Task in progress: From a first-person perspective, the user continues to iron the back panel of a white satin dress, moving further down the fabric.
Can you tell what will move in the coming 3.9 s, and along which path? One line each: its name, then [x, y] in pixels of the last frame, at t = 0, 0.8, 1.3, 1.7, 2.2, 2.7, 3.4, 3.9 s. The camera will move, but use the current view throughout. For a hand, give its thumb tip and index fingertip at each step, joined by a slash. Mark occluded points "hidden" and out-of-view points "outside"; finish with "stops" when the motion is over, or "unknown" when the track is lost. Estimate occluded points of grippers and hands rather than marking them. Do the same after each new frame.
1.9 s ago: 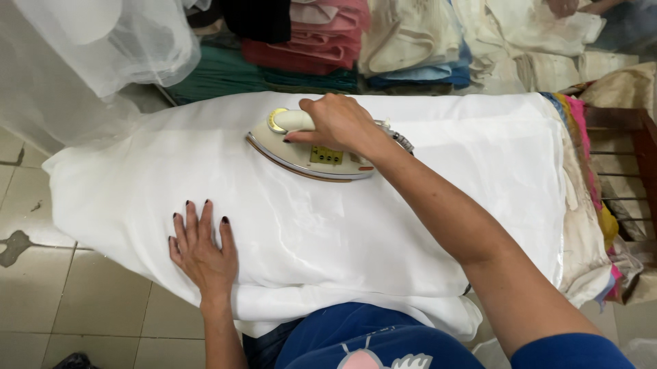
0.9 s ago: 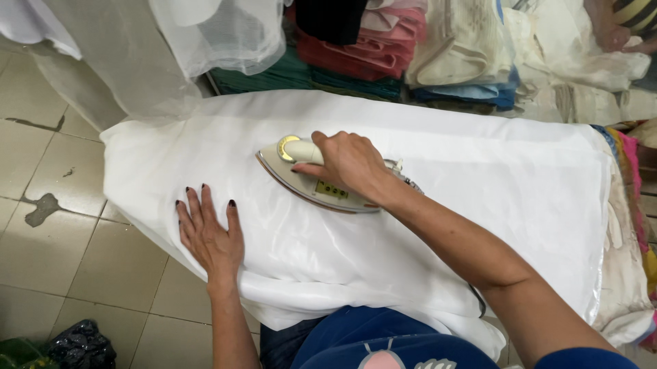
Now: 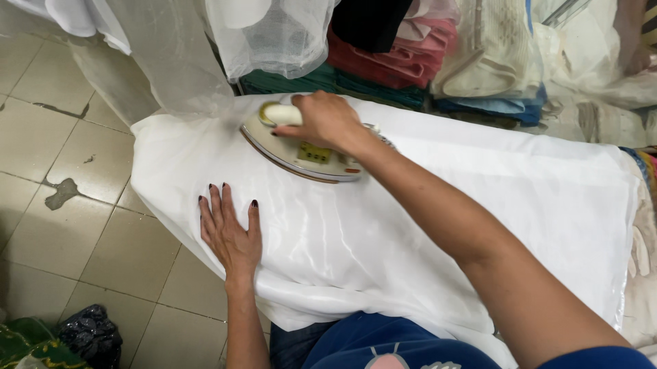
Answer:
cream electric clothes iron: [306, 145] [271, 132] [295, 214] [313, 170] [281, 179] [290, 217] [283, 178] [380, 149]
left hand: [253, 209]/[226, 193] [232, 224]/[202, 207] [187, 234]/[171, 219] [190, 245]/[189, 233] [188, 246]/[188, 235] [171, 264]/[166, 255] [179, 261]/[179, 246] [191, 255]/[182, 240]
right hand: [274, 140]/[300, 123] [236, 123]/[263, 111] [256, 224]/[282, 199] [278, 167]/[307, 152] [242, 186]/[269, 165] [247, 228]/[272, 202] [244, 185]/[269, 167] [355, 143]/[375, 128]

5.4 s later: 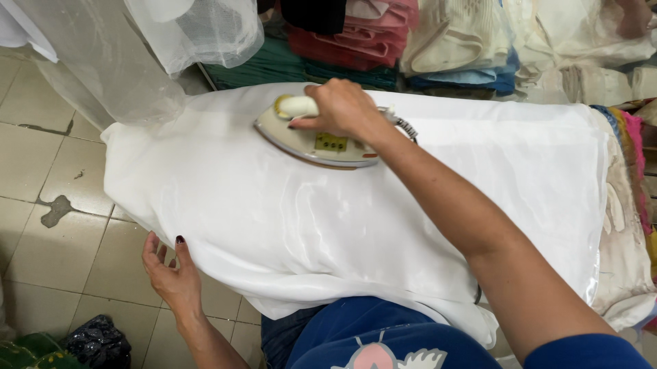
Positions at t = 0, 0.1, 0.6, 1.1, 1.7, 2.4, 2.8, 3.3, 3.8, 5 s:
cream electric clothes iron: [321, 132] [311, 141] [300, 184] [309, 214] [410, 151] [331, 124] [306, 121] [266, 118] [236, 123] [446, 132]
left hand: [181, 251]/[152, 241] [178, 252]/[150, 242] [175, 250]/[149, 243] [172, 251]/[147, 245] [173, 249]/[152, 241] [144, 264]/[137, 252] [139, 268]/[133, 256] [141, 269]/[134, 257] [133, 279]/[125, 267] [142, 275]/[133, 261]
right hand: [293, 132]/[316, 114] [281, 146]/[304, 126] [268, 195]/[290, 168] [281, 236]/[303, 208] [396, 139]/[426, 128] [308, 122]/[333, 108] [279, 119]/[308, 105] [235, 114]/[261, 98] [192, 125]/[222, 104] [430, 120]/[463, 117]

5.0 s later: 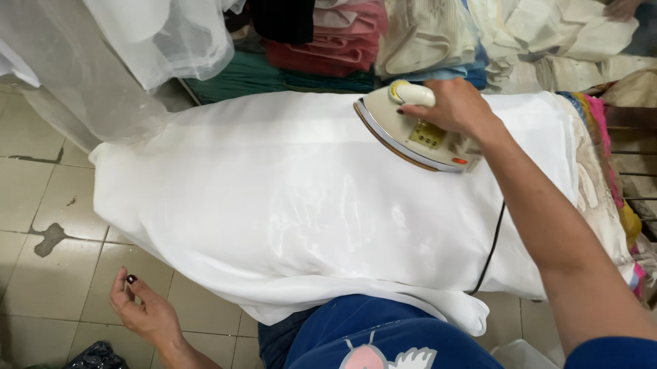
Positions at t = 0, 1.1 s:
cream electric clothes iron: [416, 128] [407, 147]
left hand: [132, 290]/[123, 277] [148, 274]/[140, 264]
right hand: [400, 118]/[431, 113] [391, 138]/[421, 129]

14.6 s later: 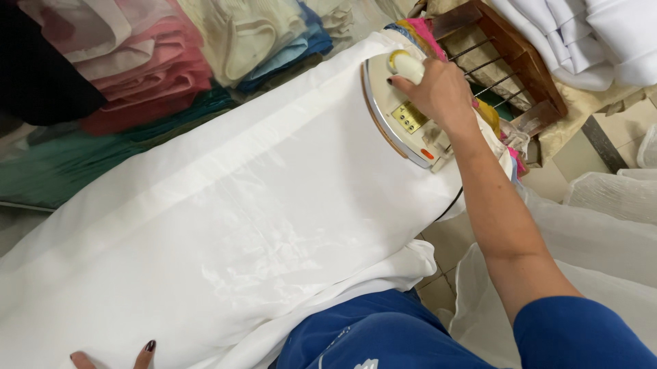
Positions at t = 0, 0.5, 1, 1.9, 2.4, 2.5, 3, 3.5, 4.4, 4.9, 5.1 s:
cream electric clothes iron: [407, 109] [390, 211] [317, 154] [298, 252] [231, 176] [226, 181] [224, 227] [215, 270] [207, 254] [316, 235] [302, 205]
right hand: [394, 91]/[424, 84] [387, 228]/[404, 199] [296, 159]/[325, 143] [292, 290]/[300, 254] [212, 186]/[236, 159] [206, 192]/[229, 163] [206, 248]/[220, 213] [200, 305]/[206, 263] [185, 286]/[194, 244] [310, 256]/[327, 223] [286, 215]/[309, 189]

